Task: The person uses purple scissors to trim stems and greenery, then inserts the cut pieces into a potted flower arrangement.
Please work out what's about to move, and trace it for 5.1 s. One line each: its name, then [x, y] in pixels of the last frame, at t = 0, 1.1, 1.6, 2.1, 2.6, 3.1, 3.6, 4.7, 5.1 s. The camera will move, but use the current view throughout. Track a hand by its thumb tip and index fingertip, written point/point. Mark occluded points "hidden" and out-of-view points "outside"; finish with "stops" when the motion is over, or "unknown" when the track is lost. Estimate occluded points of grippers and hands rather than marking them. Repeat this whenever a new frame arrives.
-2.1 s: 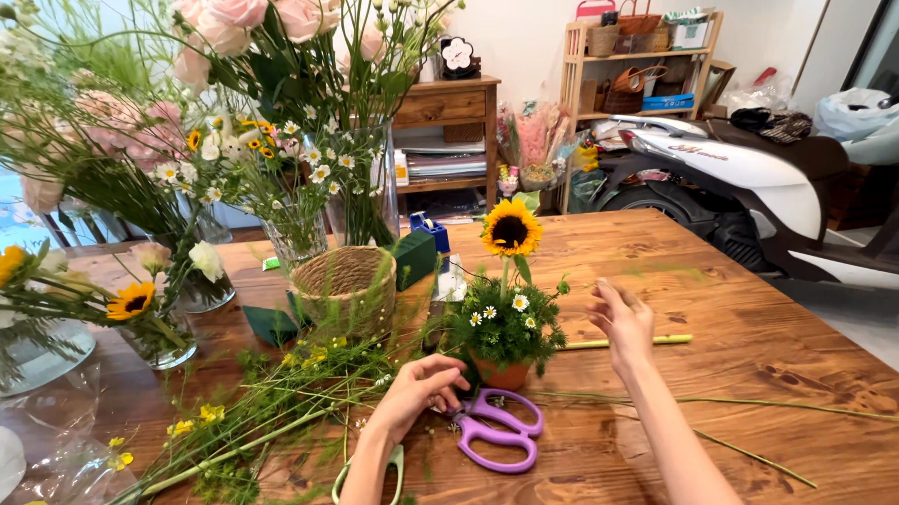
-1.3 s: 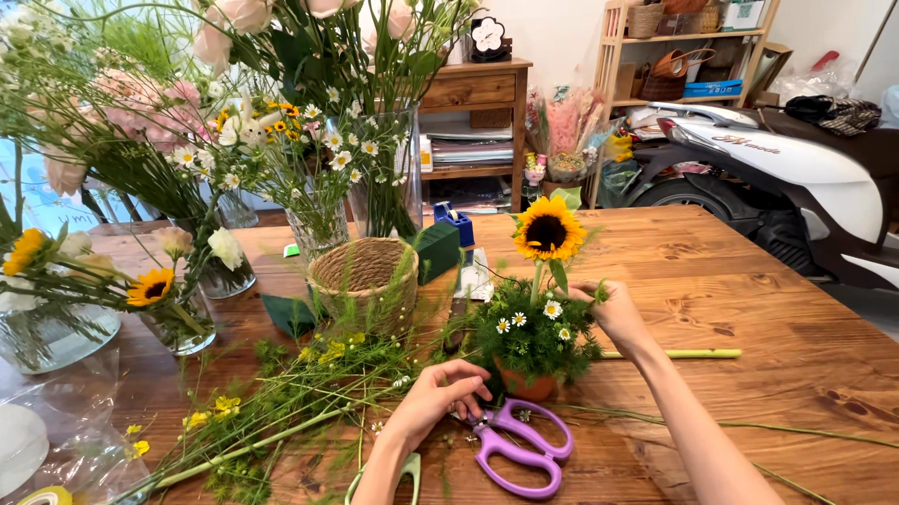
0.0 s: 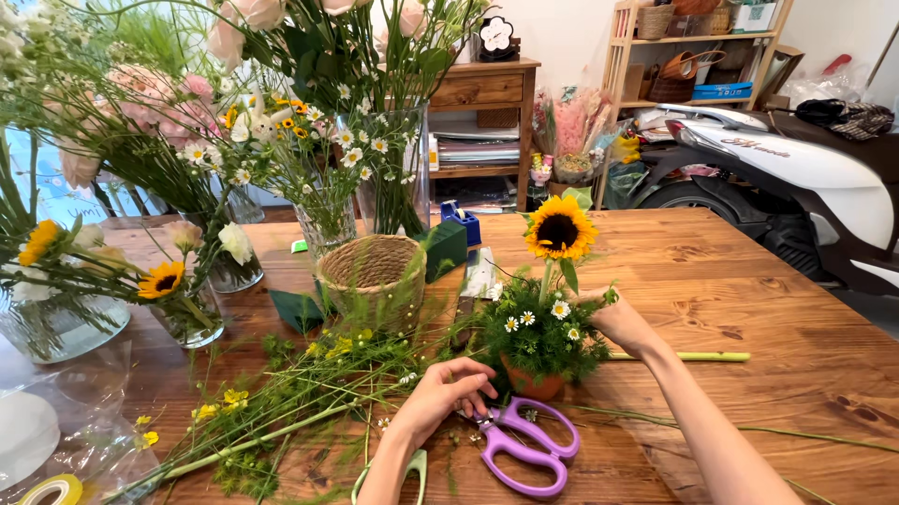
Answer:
left hand: [486, 379]/[493, 377] [481, 375]/[490, 372] [480, 368]/[488, 362] [482, 364]/[487, 355] [426, 348]/[433, 338] [430, 406]/[438, 403] [458, 386]/[463, 386] [494, 326]/[496, 314] [502, 322]/[504, 312]
right hand: [587, 318]/[558, 299] [584, 320]/[563, 304] [607, 302]/[603, 297] [548, 444]/[544, 429] [528, 462]/[509, 400] [544, 463]/[522, 407] [545, 457]/[524, 411] [507, 385]/[531, 378] [517, 390]/[546, 359]

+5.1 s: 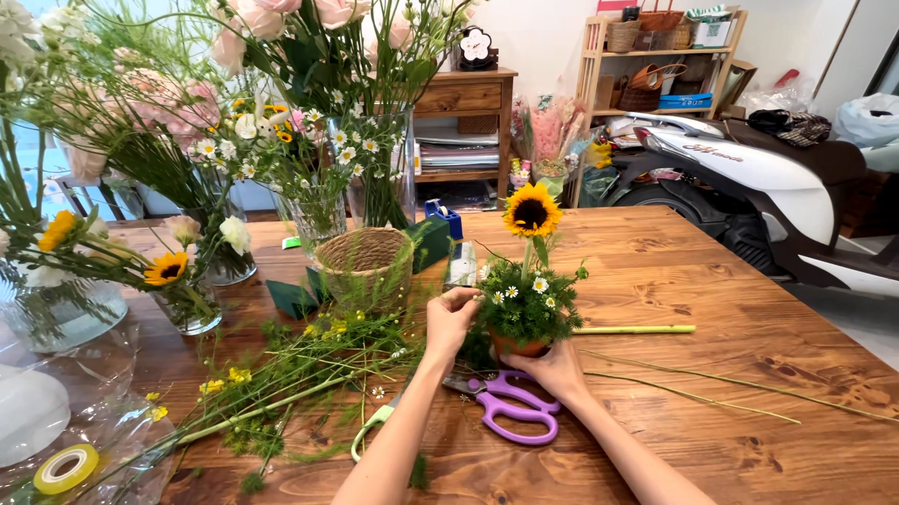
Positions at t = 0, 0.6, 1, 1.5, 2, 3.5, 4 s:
purple scissors: [510, 405] [510, 405] [510, 405] [510, 405] [503, 402] [416, 415] [389, 422]
left hand: [484, 301]/[485, 293] [489, 305]/[493, 294] [490, 304]/[494, 291] [472, 287]/[471, 279] [398, 373]/[400, 370] [334, 376]/[329, 376] [332, 380]/[326, 379]
right hand: [497, 356]/[521, 331] [507, 357]/[529, 331] [508, 357]/[530, 332] [510, 362]/[526, 341] [507, 418]/[498, 381] [412, 433]/[400, 394] [383, 440]/[376, 399]

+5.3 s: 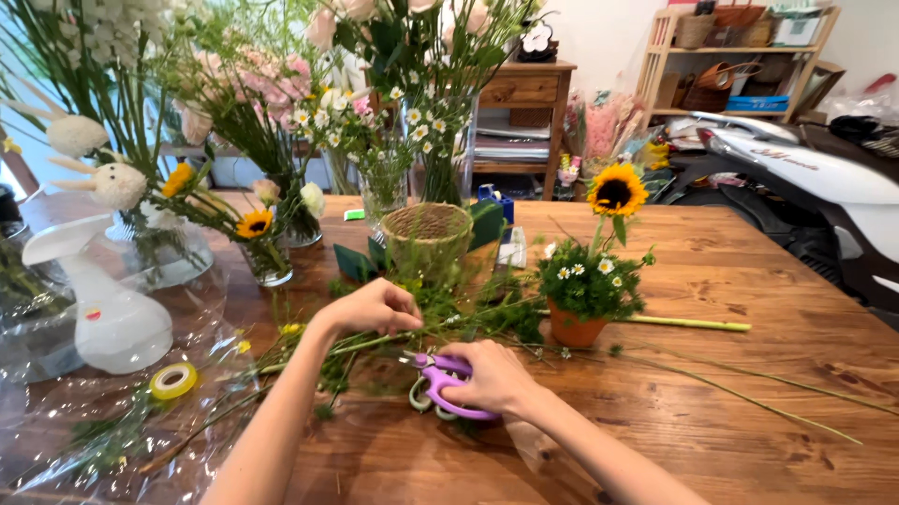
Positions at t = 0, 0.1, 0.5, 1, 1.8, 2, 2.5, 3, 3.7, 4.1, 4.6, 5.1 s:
purple scissors: [448, 382] [470, 376] [549, 377] [557, 382] [557, 382] [557, 382] [557, 382] [557, 382] [554, 380] [559, 370] [551, 375] [553, 360]
small green fern sprig: [437, 314] [461, 313] [530, 324] [537, 331] [527, 319] [532, 318] [532, 321] [537, 327] [525, 317] [520, 311] stops
left hand: [421, 327]/[417, 331] [445, 321]/[443, 324] [531, 313]/[529, 305] [544, 324]/[540, 317] [531, 326]/[530, 321] [536, 321]/[534, 316] [525, 305]/[526, 303] [536, 319]/[534, 318] [510, 311]/[507, 306] [497, 313]/[498, 308] [504, 325]/[503, 318] [502, 318]/[504, 311]
right hand: [446, 393]/[437, 359] [461, 384]/[458, 362] [543, 386]/[540, 350] [539, 337]/[537, 328] [533, 337]/[527, 332] [538, 328]/[535, 324] [544, 340]/[542, 336] [546, 332]/[539, 329] [558, 398]/[547, 354] [549, 379]/[554, 350] [539, 380]/[548, 354] [527, 355]/[545, 350]

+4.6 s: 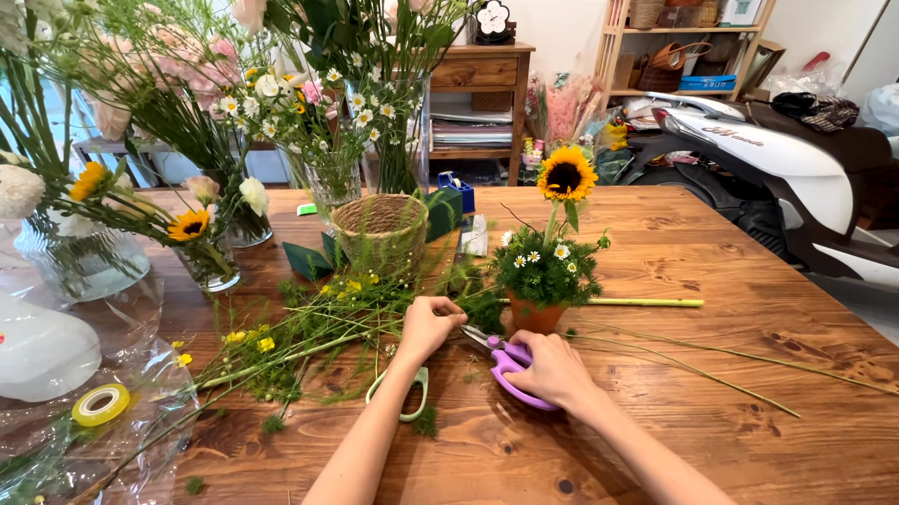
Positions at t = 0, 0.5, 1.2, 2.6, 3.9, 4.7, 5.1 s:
purple scissors: [514, 369] [515, 355] [515, 353] [537, 368] stops
small green fern sprig: [482, 310] [483, 305] [482, 305] [482, 275] [468, 216] [507, 257] [512, 257]
left hand: [465, 320]/[464, 313] [464, 314]/[466, 306] [465, 312]/[464, 305] [484, 259]/[482, 254] [507, 247]/[503, 245] [514, 261]/[514, 259] [516, 257]/[512, 255]
right hand: [502, 376]/[511, 348] [488, 352]/[507, 344] [488, 349]/[504, 348] [561, 330]/[569, 323] [552, 330]/[561, 308] stops

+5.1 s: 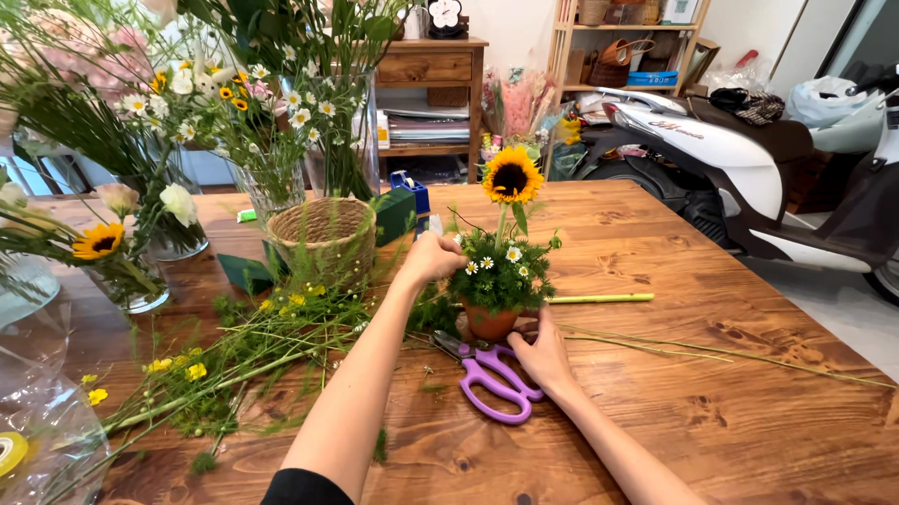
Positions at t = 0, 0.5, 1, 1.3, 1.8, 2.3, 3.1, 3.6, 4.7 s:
purple scissors: [492, 377] [492, 377] [492, 377] [492, 377] [492, 377] [492, 377] [488, 388] [509, 374] [490, 325]
left hand: [471, 262]/[466, 259] [475, 265]/[475, 261] [474, 267]/[477, 263] [475, 268]/[476, 264] [478, 272]/[479, 264] [442, 278]/[457, 270] [451, 227]/[445, 244] [423, 229]/[425, 268] [433, 266]/[433, 280]
right hand: [513, 334]/[521, 309] [517, 335]/[526, 307] [518, 335]/[525, 310] [516, 336]/[524, 313] [517, 336]/[525, 313] [517, 333]/[526, 308] [497, 409]/[492, 358] [472, 380]/[485, 375] [482, 276]/[460, 320]

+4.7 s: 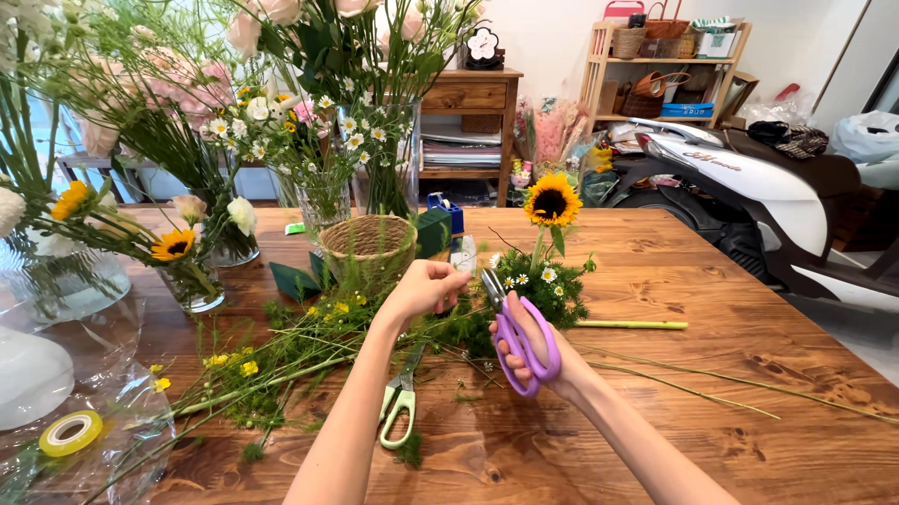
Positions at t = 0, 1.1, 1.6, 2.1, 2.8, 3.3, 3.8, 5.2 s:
purple scissors: [520, 337] [505, 403] [505, 401] [502, 401] [468, 402] [489, 389] [479, 392] [453, 341]
left hand: [468, 278]/[466, 292] [451, 268]/[464, 245] [412, 294]/[423, 291] [417, 298]/[423, 301] [370, 307]/[380, 310] [431, 317]/[439, 320] [422, 297]/[427, 298] [443, 260]/[445, 245]
right hand: [514, 290]/[490, 331] [492, 409]/[493, 387] [492, 409]/[491, 385] [494, 408]/[489, 382] [453, 409]/[450, 381] [464, 395]/[479, 371] [462, 397]/[472, 372] [434, 335]/[460, 325]

